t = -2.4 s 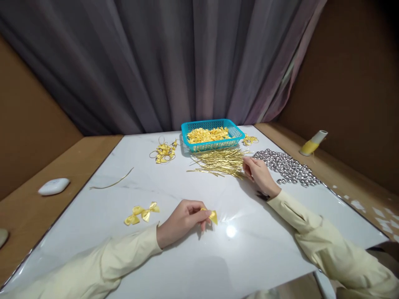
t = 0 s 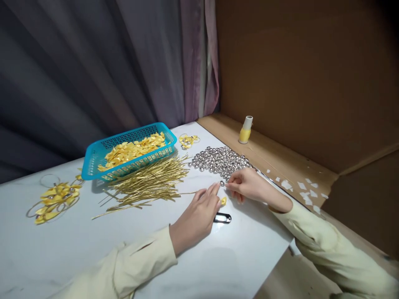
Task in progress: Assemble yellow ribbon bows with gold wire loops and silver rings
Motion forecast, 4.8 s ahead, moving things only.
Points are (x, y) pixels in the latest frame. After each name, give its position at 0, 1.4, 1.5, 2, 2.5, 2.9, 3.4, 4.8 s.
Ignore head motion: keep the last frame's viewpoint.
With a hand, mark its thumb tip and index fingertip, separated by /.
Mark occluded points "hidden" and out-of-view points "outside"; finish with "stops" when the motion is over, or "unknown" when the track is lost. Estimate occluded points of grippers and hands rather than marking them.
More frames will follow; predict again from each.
yellow ribbon bow: (223, 202) (218, 204) (220, 208) (223, 207) (233, 212) (234, 213) (234, 214) (119, 273)
sewing needle with thread: hidden hidden hidden (238, 181) hidden hidden hidden (140, 215)
left hand: (219, 207)/(225, 202) (216, 203)/(218, 201) (217, 209)/(220, 206) (221, 207)/(222, 208) (226, 219)/(231, 211) (226, 219)/(231, 215) (229, 218)/(231, 216) (106, 284)/(128, 259)
right hand: (227, 187)/(234, 194) (220, 176)/(220, 180) (218, 177)/(220, 184) (241, 182)/(245, 185) (235, 186)/(238, 192) (234, 187)/(234, 192) (225, 191)/(224, 188) (136, 225)/(147, 217)

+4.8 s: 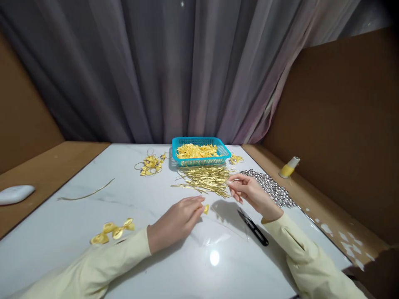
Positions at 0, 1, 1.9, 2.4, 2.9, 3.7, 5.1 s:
yellow ribbon bow: (206, 209) (229, 235) (225, 225) (226, 225) (228, 231) (218, 213) (217, 209)
sewing needle with thread: (228, 181) hidden (268, 202) hidden hidden (232, 191) (245, 189)
small silver bell: hidden (223, 204) (223, 204) hidden hidden hidden (246, 190)
left hand: (203, 210)/(208, 206) (220, 239)/(220, 248) (222, 221)/(218, 227) (225, 225)/(222, 230) (224, 231)/(225, 233) (216, 214)/(219, 217) (215, 210)/(219, 215)
right hand: (229, 184)/(228, 185) (220, 239)/(219, 248) (273, 201)/(271, 200) (231, 211)/(235, 216) (227, 209)/(231, 209) (232, 192)/(232, 192) (248, 191)/(251, 188)

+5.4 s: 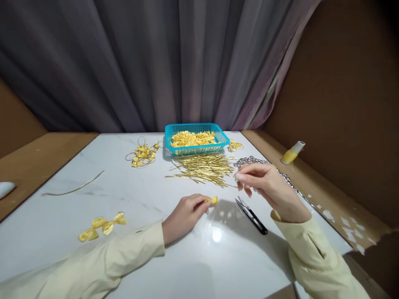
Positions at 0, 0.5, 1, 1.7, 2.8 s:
yellow ribbon bow: (213, 201) (214, 204) (215, 204) (227, 207) (234, 214)
sewing needle with thread: (236, 177) (224, 193) (240, 183) (269, 166) hidden
small silver bell: (238, 180) (226, 194) (226, 192) stops
left hand: (210, 203)/(213, 211) (211, 203)/(213, 212) (208, 210)/(214, 208) (223, 208)/(225, 213) (227, 212)/(229, 216)
right hand: (237, 177)/(237, 179) (224, 188)/(228, 189) (230, 183)/(210, 189) (272, 167)/(261, 169) (237, 187)/(242, 194)

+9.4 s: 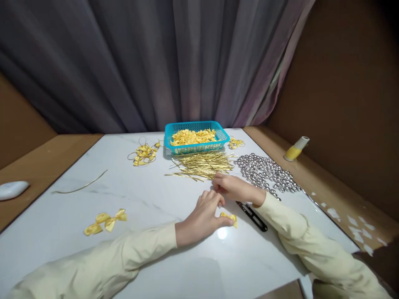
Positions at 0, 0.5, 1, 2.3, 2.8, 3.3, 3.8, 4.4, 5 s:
yellow ribbon bow: (228, 218) (224, 206) (227, 198) (222, 190) (220, 187) (221, 188) (223, 191) (224, 199) (224, 196)
sewing needle with thread: hidden (227, 161) (263, 157) (248, 158) (256, 154) (256, 156) (223, 159) (228, 144) (250, 128)
small silver bell: hidden hidden (262, 163) hidden (222, 198) (222, 197) (218, 201) (220, 203) (222, 202)
left hand: (234, 222)/(225, 210) (228, 210)/(225, 213) (224, 200)/(229, 200) (220, 190)/(225, 191) (216, 189)/(221, 187) (216, 190)/(223, 187) (217, 195)/(224, 190) (221, 200)/(228, 200) (226, 202)/(228, 198)
right hand: (220, 191)/(219, 193) (228, 164)/(233, 166) (265, 157)/(268, 164) (252, 160)/(254, 164) (261, 159)/(261, 162) (260, 158)/(260, 163) (229, 160)/(231, 164) (232, 146)/(234, 150) (253, 128)/(257, 135)

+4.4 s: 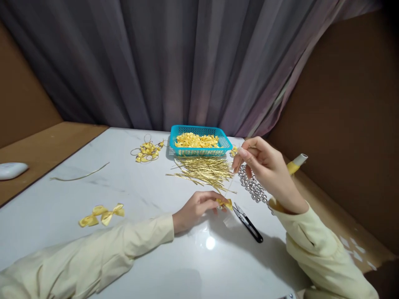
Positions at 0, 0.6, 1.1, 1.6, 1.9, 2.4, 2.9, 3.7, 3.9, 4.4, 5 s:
sewing needle with thread: (238, 149) (261, 137) (258, 136) (266, 136) (263, 141) (263, 142) (264, 141) (261, 141) stops
left hand: (223, 204)/(230, 205) (227, 206)/(229, 203) (227, 197)/(232, 201) (227, 201)/(230, 200) (226, 199)/(230, 199) (228, 208)/(228, 201) (229, 213)/(229, 204) (229, 210)/(228, 203) (228, 211)/(227, 203) (226, 212)/(228, 208) (225, 208)/(229, 205)
right hand: (242, 151)/(243, 156) (264, 138)/(267, 144) (260, 140)/(265, 146) (267, 141)/(272, 146) (267, 146)/(270, 150) (266, 146)/(268, 151) (266, 147)/(268, 151) (263, 146)/(266, 150) (263, 144)/(268, 149) (259, 140)/(267, 146) (257, 140)/(265, 146)

